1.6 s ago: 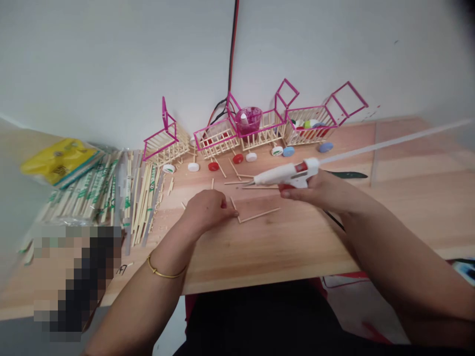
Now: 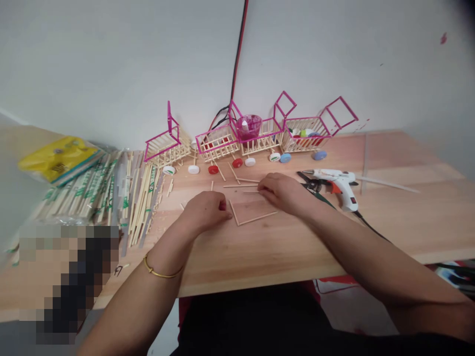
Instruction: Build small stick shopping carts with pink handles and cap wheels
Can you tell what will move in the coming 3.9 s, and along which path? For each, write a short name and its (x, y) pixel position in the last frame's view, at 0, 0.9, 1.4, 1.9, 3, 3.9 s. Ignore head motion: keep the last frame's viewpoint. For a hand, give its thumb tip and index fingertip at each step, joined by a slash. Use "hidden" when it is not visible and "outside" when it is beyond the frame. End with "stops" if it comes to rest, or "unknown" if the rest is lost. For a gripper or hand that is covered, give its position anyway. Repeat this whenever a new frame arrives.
thin wooden stick: (257, 193) (249, 204) stops
left hand: (228, 213)/(223, 214) (233, 212)/(230, 205) stops
right hand: (261, 191)/(258, 193) (252, 202)/(250, 206) (252, 201)/(250, 206) (252, 202)/(250, 206) stops

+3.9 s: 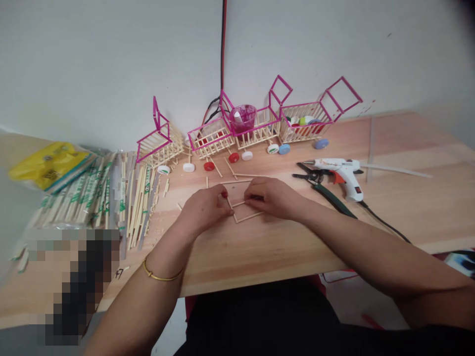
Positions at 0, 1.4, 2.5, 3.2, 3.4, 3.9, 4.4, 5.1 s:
left hand: (231, 210)/(227, 199) (232, 209)/(226, 199) (236, 199)/(235, 197) (237, 191)/(236, 193) (225, 187)/(225, 190) (224, 205)/(226, 209) stops
right hand: (247, 200)/(246, 204) (274, 189)/(268, 191) (268, 197)/(270, 200) (272, 193)/(272, 197) (270, 191)/(269, 192) (253, 200)/(251, 201) (249, 200)/(248, 202) (248, 199)/(248, 202)

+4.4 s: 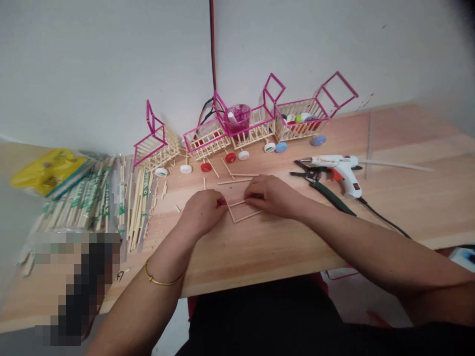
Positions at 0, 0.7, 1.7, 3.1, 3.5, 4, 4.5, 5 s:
left hand: (224, 205)/(225, 208) (223, 205)/(226, 209) (222, 205)/(226, 209) (244, 202)/(240, 203) (244, 201)/(241, 203) (239, 196)/(238, 196) (228, 210)/(232, 216) (232, 213)/(235, 219)
right hand: (247, 200)/(246, 202) (245, 199)/(245, 202) (245, 199)/(245, 202) (271, 198)/(273, 201) (281, 190)/(284, 193) (301, 162)/(309, 172) (272, 198)/(270, 202) (262, 211)/(261, 213)

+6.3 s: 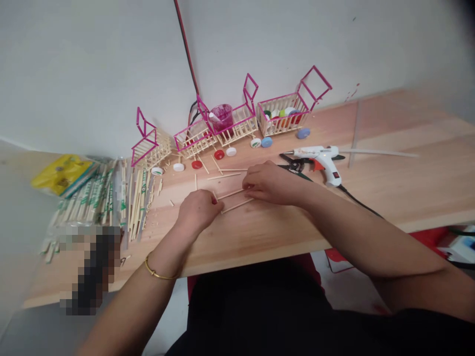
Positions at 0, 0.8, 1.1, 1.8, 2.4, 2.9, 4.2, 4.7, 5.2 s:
left hand: (220, 204)/(216, 210) (222, 202)/(217, 210) (209, 198)/(211, 199) (217, 193)/(214, 201) (213, 190)/(213, 195) (219, 210)/(219, 214) (215, 205)/(216, 205) (215, 201)/(216, 201) (215, 200)/(217, 202)
right hand: (248, 194)/(248, 193) (250, 190)/(251, 191) (251, 188)/(252, 190) (251, 187)/(250, 191) (249, 194)/(247, 196) (242, 204)/(240, 205) (238, 206)/(239, 209) (236, 193)/(233, 195) (232, 194)/(233, 197)

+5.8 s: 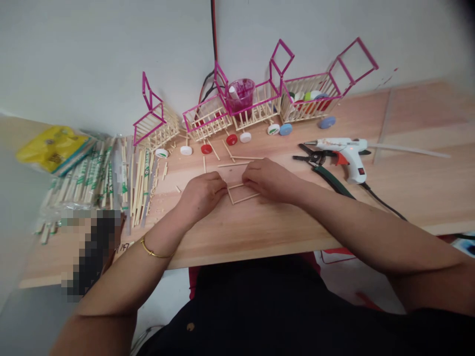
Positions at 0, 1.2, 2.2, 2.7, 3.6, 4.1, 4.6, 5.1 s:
L-shaped wooden stick frame: (241, 200) (242, 200) (230, 197) (229, 193) (229, 192) (236, 202) (236, 199) (237, 196)
thin wooden stick: (240, 185) (246, 182) (231, 188) (231, 188) (232, 187) (239, 187) (234, 187) (235, 184)
left hand: (227, 188)/(228, 191) (226, 186)/(226, 188) (222, 179)/(225, 179) (224, 178)/(223, 181) (223, 177)/(221, 181) (226, 190)/(232, 190) (231, 199)/(229, 201) (234, 196)/(237, 193)
right hand: (245, 182)/(245, 186) (267, 176)/(264, 181) (230, 202)/(239, 198) (229, 197)/(237, 196) (231, 196)/(236, 200) (246, 197)/(244, 198) (238, 201)/(239, 202) (238, 194)/(240, 195)

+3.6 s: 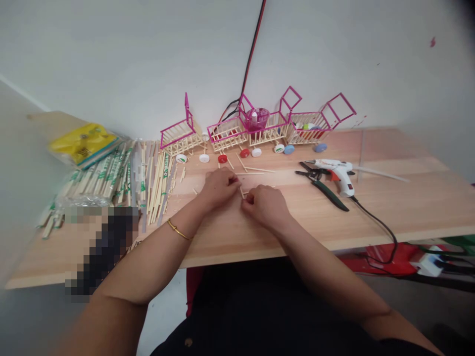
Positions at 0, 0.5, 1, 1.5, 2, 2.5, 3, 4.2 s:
L-shaped wooden stick frame: (243, 197) (251, 205) (250, 203) (251, 200) (250, 195) (246, 191) (252, 197) (253, 193)
thin wooden stick: (246, 192) (254, 192) (249, 192) (250, 189) (251, 187) (248, 186) (255, 183) (257, 182)
left hand: (238, 183)/(236, 186) (243, 194)/(247, 195) (246, 202)/(243, 204) (250, 199)/(251, 198) (240, 191)/(238, 196) (254, 190)/(242, 202) (248, 195)/(241, 201) (250, 184)/(244, 188)
right hand: (246, 200)/(249, 204) (261, 201)/(258, 202) (253, 204)/(252, 206) (253, 198)/(253, 200) (257, 193)/(255, 196) (251, 196)/(249, 197) (261, 181)/(257, 175) (262, 184)/(254, 184)

